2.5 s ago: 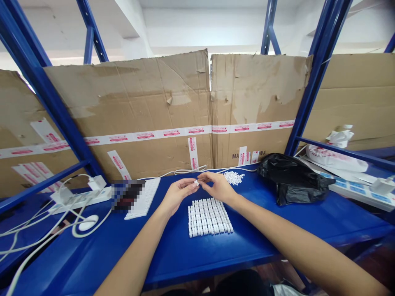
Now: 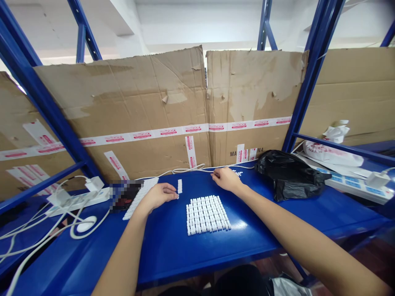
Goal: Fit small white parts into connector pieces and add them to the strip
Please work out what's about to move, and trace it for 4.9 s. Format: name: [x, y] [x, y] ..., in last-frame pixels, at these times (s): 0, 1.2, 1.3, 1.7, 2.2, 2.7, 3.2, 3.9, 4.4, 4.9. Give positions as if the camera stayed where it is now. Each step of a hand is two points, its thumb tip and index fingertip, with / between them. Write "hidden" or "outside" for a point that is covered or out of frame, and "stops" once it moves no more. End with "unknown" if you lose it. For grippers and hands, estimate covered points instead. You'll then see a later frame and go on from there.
white connector piece: hidden hidden [202, 187] [195, 182] [194, 183] [192, 179] [195, 181] [188, 177] [180, 196] [181, 196]
left hand: [180, 197]/[175, 191] [180, 177]/[172, 171] [182, 176]/[178, 173] [194, 182]/[196, 181] [194, 183]/[194, 182] [195, 182]/[193, 178] [197, 184]/[197, 180] [190, 181]/[190, 176] [181, 198]/[182, 196] [185, 200]/[177, 192]
right hand: [213, 175]/[215, 179] [200, 187]/[199, 185] [202, 187]/[201, 185] [198, 183]/[194, 181] [197, 183]/[196, 185] [219, 171]/[218, 172] [199, 181]/[198, 186] [214, 174]/[215, 178] [215, 173]/[219, 177] [203, 185]/[203, 187]

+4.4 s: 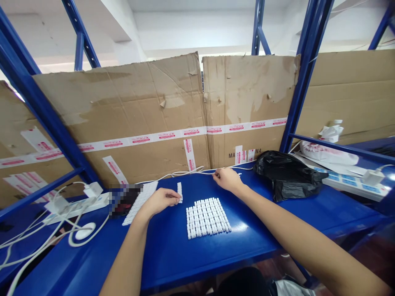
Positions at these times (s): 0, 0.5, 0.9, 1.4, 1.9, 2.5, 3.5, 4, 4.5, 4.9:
white connector piece: hidden hidden [195, 201] [203, 183] [195, 185] [193, 185] [196, 186] [179, 184] [179, 207] [180, 206]
left hand: [181, 201]/[182, 199] [185, 203]/[177, 195] [181, 182]/[173, 188] [191, 184]/[190, 182] [194, 185]/[194, 182] [192, 185]/[192, 183] [196, 190]/[197, 186] [181, 186]/[179, 182] [180, 208]/[176, 205] [183, 209]/[175, 204]
right hand: [214, 175]/[218, 179] [203, 188]/[202, 190] [195, 201]/[192, 202] [203, 186]/[199, 183] [198, 184]/[195, 181] [198, 183]/[196, 185] [200, 187]/[200, 190] [219, 171]/[222, 174] [205, 184]/[207, 187] [198, 196]/[196, 198]

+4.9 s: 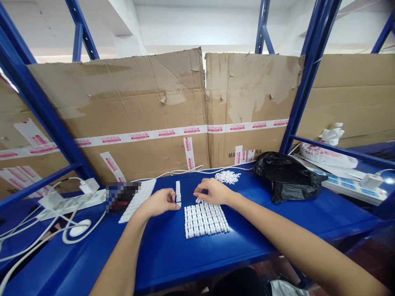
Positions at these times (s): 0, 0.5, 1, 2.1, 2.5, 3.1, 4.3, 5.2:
white connector piece: [198, 200] [196, 199] [201, 185] [192, 187] [190, 187] [193, 186] [180, 189] [179, 206]
left hand: [181, 208]/[173, 202] [182, 197]/[172, 199] [188, 183]/[185, 182] [190, 186]/[186, 185] [190, 189]/[186, 187] [195, 189]/[194, 183] [181, 189]/[180, 185] [180, 209]/[174, 203]
right hand: [196, 195]/[195, 197] [194, 196]/[196, 201] [201, 186]/[197, 182] [195, 187]/[193, 188] [195, 185]/[192, 186] [204, 178]/[205, 183] [219, 170]/[223, 173] [206, 182]/[207, 183]

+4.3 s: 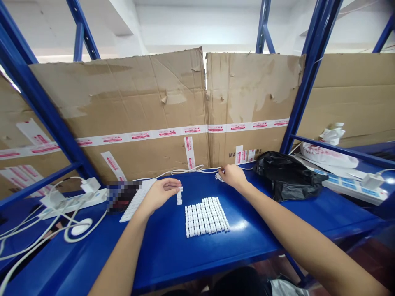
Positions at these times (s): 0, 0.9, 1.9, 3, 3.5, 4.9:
white connector piece: [181, 188] [180, 206] [177, 204] hidden hidden hidden
left hand: [182, 189]/[181, 185] [181, 208]/[174, 202] [178, 208]/[171, 200] [194, 182]/[197, 181] [192, 183]/[192, 181] [193, 190]/[194, 185]
right hand: [220, 170]/[223, 173] [206, 181]/[208, 182] [185, 179]/[177, 177] [197, 186]/[190, 180] [196, 185]/[192, 182] [199, 187]/[198, 191]

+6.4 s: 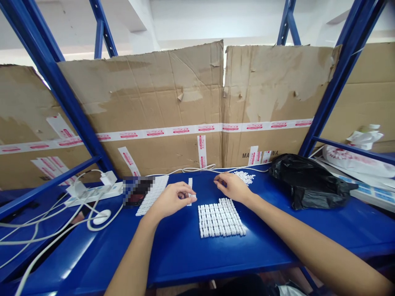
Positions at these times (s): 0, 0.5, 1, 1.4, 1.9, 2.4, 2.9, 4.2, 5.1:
white connector piece: [193, 197] [186, 209] [189, 208] stops
white connector piece: hidden hidden hidden [217, 194] [209, 181] [209, 180] [209, 179] [212, 180] [200, 180]
left hand: [195, 199]/[196, 198] [189, 210]/[189, 204] [190, 200]/[190, 196] [208, 172]/[210, 171] [209, 177]/[211, 178] [208, 179]/[208, 178] [212, 182]/[207, 176] [215, 186]/[212, 176] [203, 182]/[202, 179]
right hand: [216, 182]/[215, 183] [215, 184]/[213, 185] [219, 193]/[217, 192] [214, 193]/[214, 192] [213, 182]/[208, 178] [214, 181]/[210, 181] [229, 173]/[229, 175] [216, 181]/[214, 186] [237, 170]/[240, 176]

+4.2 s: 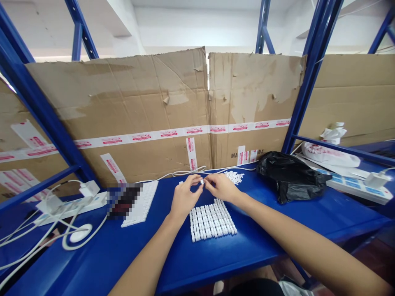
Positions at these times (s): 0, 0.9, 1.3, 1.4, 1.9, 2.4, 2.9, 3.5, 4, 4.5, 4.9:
white connector piece: [202, 182] [189, 182] [178, 229] [179, 226] [179, 217] stops
white connector piece: hidden hidden hidden hidden hidden [212, 196] [204, 180] [203, 182] [200, 183] [203, 184] [187, 193]
left hand: [205, 187]/[201, 177] [192, 184]/[192, 181] [177, 228]/[182, 229] [175, 228]/[181, 228] [176, 217]/[178, 203] [187, 181]/[187, 175] [203, 178]/[203, 174] [204, 182]/[203, 180] [204, 185]/[203, 179] [204, 187]/[205, 176] [191, 196]/[190, 192]
right hand: [206, 182]/[205, 187] [226, 170]/[230, 176] [215, 176]/[219, 182] [214, 178]/[219, 184] [211, 183]/[216, 188] [208, 195]/[208, 195] [207, 184]/[202, 179] [206, 179]/[202, 180] [213, 175]/[213, 180] [207, 184]/[205, 187] [225, 172]/[226, 173]

